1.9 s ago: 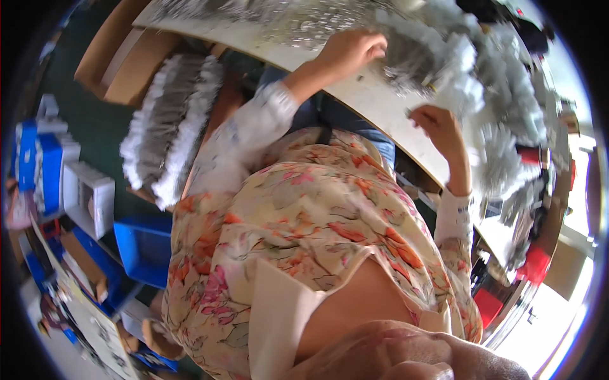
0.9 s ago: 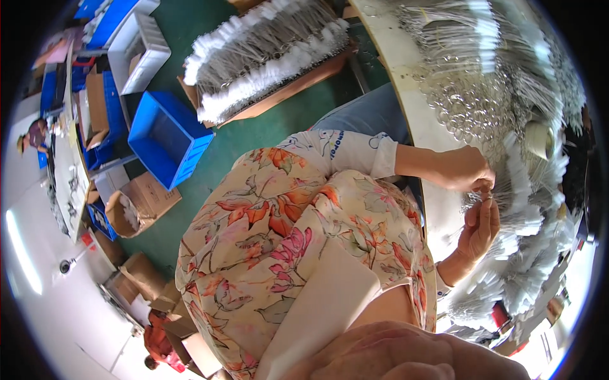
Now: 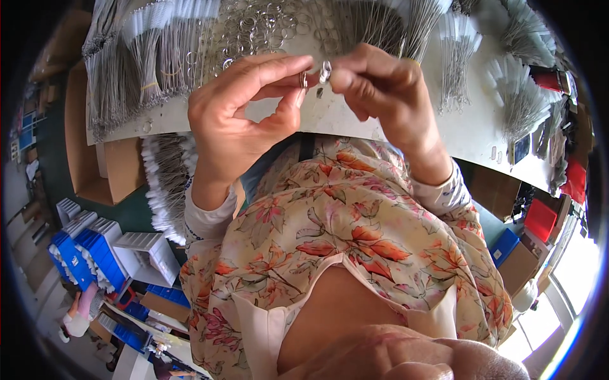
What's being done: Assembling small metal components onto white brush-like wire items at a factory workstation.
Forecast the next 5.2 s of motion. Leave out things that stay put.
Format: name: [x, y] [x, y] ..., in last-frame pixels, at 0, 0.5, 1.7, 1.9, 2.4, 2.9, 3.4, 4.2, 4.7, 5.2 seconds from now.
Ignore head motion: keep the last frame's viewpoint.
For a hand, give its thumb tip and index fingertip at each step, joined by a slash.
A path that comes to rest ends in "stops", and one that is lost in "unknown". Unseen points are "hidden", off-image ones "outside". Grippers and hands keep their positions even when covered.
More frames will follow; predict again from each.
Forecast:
bunch of white wire brushes: [324, 74] [302, 79] [293, 94] [371, 99] [352, 112] stops
metal ring: [304, 80] [299, 77] [292, 83] [272, 97] stops
left hand: [296, 86]/[305, 56] [289, 83]/[300, 52] [277, 82]/[287, 55] [200, 16]/[190, 13] [192, 37]/[183, 41] [104, 80]/[97, 83] [91, 83]/[93, 84] [144, 22]/[151, 16] [196, 38]/[205, 35] [232, 39]/[237, 39]
right hand: [333, 87]/[325, 81] [313, 81]/[311, 81] [310, 92]/[305, 79] [288, 103]/[286, 99] [323, 9]/[332, 4] [494, 6]/[478, 8] [449, 48]/[450, 46] [507, 79]/[507, 79] [445, 25]/[444, 22] unknown

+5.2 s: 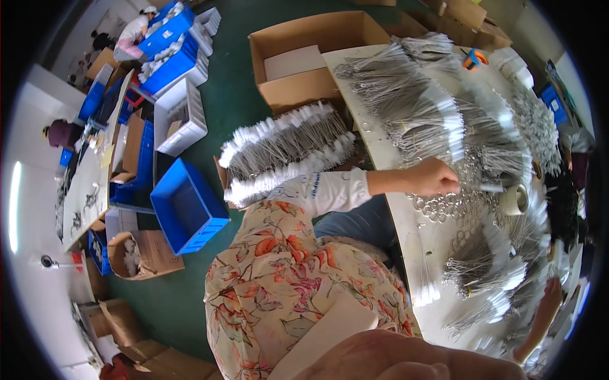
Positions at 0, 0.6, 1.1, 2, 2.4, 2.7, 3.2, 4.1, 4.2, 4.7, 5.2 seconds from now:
bunch of white wire brushes: [481, 187] [479, 183] [503, 210] [498, 232] [500, 232] [490, 231] [481, 170] [446, 237] [433, 260] [465, 253] [444, 279]
left hand: [458, 190]/[455, 191] [463, 193]/[461, 198] [495, 213]/[494, 208] [493, 230]/[498, 225] [489, 237]/[497, 227] [482, 231]/[496, 224] [474, 174]/[467, 179] [480, 239]/[486, 232] [472, 252]/[473, 248] [450, 300]/[505, 249] [442, 279]/[455, 273]
right hand: [549, 271]/[550, 269] [537, 233]/[541, 232] [505, 226]/[506, 232] [501, 241]/[499, 248] [500, 236]/[496, 247] [497, 228]/[494, 239] [530, 217]/[520, 222] [496, 255]/[481, 241] [493, 254]/[486, 241] [468, 261]/[465, 253] [443, 282]/[436, 280]

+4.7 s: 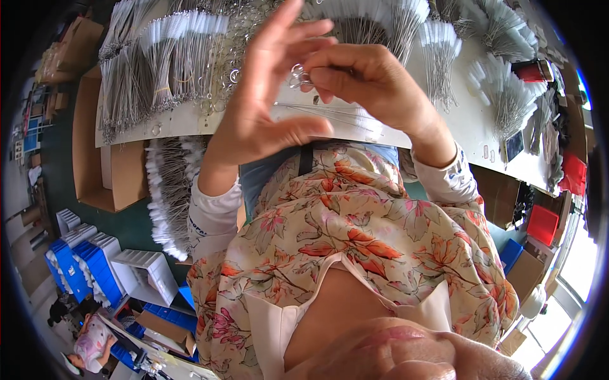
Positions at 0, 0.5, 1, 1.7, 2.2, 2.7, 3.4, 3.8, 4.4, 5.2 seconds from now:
bunch of white wire brushes: [343, 116] [333, 114] [326, 113] [320, 139] [291, 131] [288, 135] [281, 140] [277, 142] [253, 154] [212, 185]
metal ring: hidden hidden [269, 102] [264, 103] [256, 96] [249, 106] [244, 106] [239, 119] [219, 140] hidden
bunch of white wire brushes: [300, 78] [338, 112] [406, 123] [289, 123] [255, 91] [252, 103] [260, 119] [251, 144] [229, 183] [195, 211]
left hand: [349, 147]/[314, 9] [334, 119]/[332, 98] [266, 104]/[261, 106] [257, 111]/[264, 91] [244, 102]/[236, 75] [241, 113]/[235, 87] [233, 116]/[230, 89] [220, 116]/[226, 102] [206, 163]/[218, 154] [195, 153]/[192, 140]
right hand: [315, 78]/[302, 76] [345, 114]/[340, 119] [361, 116]/[359, 111] [289, 118]/[285, 129] [264, 80]/[262, 86] [260, 103]/[255, 107] [254, 107]/[247, 103] [249, 122]/[244, 118] [224, 149]/[216, 148] [208, 131]/[210, 128]

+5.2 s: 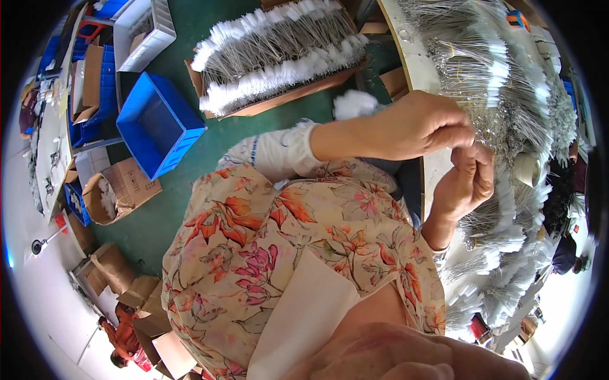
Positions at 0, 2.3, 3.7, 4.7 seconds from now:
left hand: [466, 145]/[467, 132] [212, 11]/[210, 6] [491, 27]/[487, 23] [532, 96]/[528, 91]
right hand: [471, 148]/[470, 145] [430, 159]/[432, 156] [508, 209]/[508, 203] [552, 243]/[552, 238]

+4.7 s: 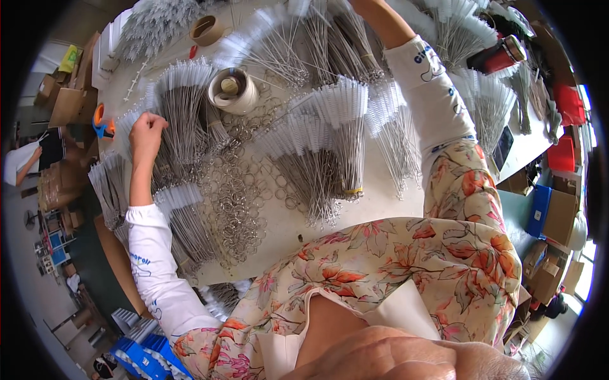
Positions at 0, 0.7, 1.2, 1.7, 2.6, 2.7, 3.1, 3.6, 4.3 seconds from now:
bunch of white wire brushes: hidden [129, 133] [135, 143] [149, 178] [305, 200] [318, 203] [315, 188] [328, 223] [376, 194]
left hand: [156, 117]/[156, 119] [135, 136]/[140, 127] [134, 155]/[147, 146] [160, 204]/[176, 201] [315, 212]/[310, 214] [323, 214]/[321, 220] [323, 259]/[271, 214] [328, 256]/[323, 251] [253, 193]/[248, 195]
right hand: outside [330, 30]/[330, 24] outside [372, 7]/[375, 9] [332, 179]/[313, 177] [330, 184]/[310, 189] [322, 222]/[318, 220] [329, 248]/[331, 253] [323, 230]/[323, 227]

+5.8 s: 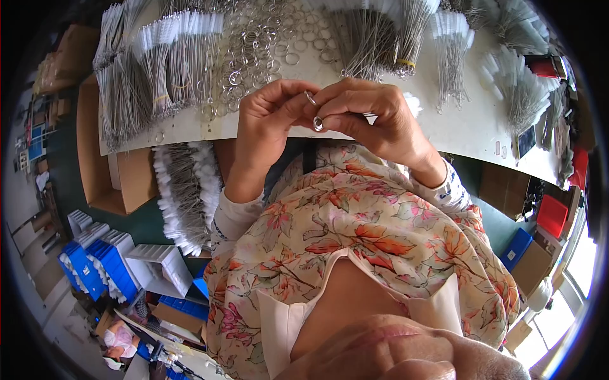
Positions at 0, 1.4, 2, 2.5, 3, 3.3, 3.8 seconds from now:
bunch of white wire brushes: [373, 114] [294, 95] [350, 101] stops
metal ring: [310, 98] [286, 88] [284, 113] stops
thin white wire brush: hidden hidden hidden hidden [168, 62] [122, 76] [122, 77]
left hand: [305, 97]/[316, 86] [275, 87]/[281, 62] [214, 54]/[208, 54] [206, 56]/[206, 57] [167, 77]/[173, 68] [134, 86]/[129, 93] [129, 89]/[130, 94]
right hand: [330, 122]/[323, 116] [298, 100]/[298, 95] [353, 15]/[353, 12] [319, 13]/[321, 12] outside outside outside

